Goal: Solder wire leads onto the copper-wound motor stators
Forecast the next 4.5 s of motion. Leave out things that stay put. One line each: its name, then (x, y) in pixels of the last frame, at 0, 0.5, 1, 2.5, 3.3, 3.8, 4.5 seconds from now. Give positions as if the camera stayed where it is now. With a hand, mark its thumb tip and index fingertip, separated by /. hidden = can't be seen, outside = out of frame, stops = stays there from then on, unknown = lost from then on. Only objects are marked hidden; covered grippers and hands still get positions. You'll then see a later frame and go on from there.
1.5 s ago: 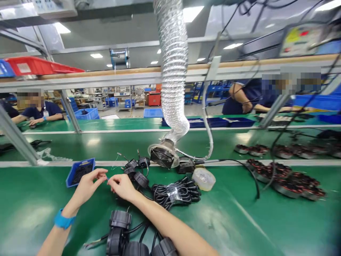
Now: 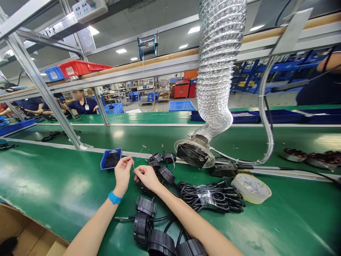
thin black wire lead: (133, 168) (134, 169) (133, 167) (133, 169) (135, 175) (135, 177) (139, 169)
left hand: (132, 160)/(131, 158) (134, 162)/(133, 161) (132, 160)/(133, 159) (134, 166)/(137, 168) (137, 175)/(135, 172) (136, 179)/(134, 177) (137, 166)/(139, 168)
right hand: (134, 171)/(134, 175) (135, 171)/(135, 175) (134, 171)/(135, 175) (134, 170)/(135, 176) (136, 179)/(134, 166) (137, 178)/(135, 170) (141, 170)/(140, 169)

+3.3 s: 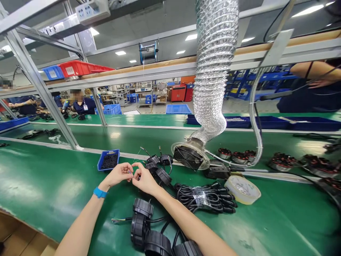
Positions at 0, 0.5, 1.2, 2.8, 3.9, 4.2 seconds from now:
thin black wire lead: (132, 176) (132, 178) (136, 170) (133, 176) stops
left hand: (134, 176)/(132, 173) (133, 180)/(131, 178) (135, 167)/(136, 169) (126, 163)/(130, 170) stops
right hand: (133, 180)/(131, 167) (135, 179)/(132, 170) (138, 171)/(137, 170) (189, 158)/(195, 152) (229, 234)/(220, 226) (225, 238)/(214, 230)

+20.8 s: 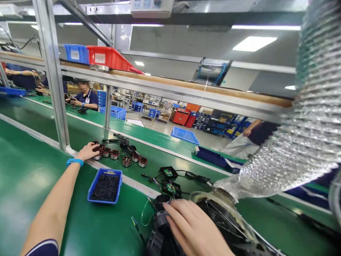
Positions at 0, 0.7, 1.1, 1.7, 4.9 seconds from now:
bunch of copper-wound stators: (101, 151) (100, 152) (110, 157) (105, 155) outside
bunch of copper-wound stators: (134, 159) (122, 153) (122, 157) (118, 155) hidden
left hand: (99, 150)/(99, 144) (99, 154)/(101, 150) (110, 159)/(112, 155) (104, 157)/(108, 152) outside
right hand: (160, 205)/(152, 196) (116, 162)/(114, 149) (120, 166)/(121, 154) (109, 162)/(116, 155) unknown

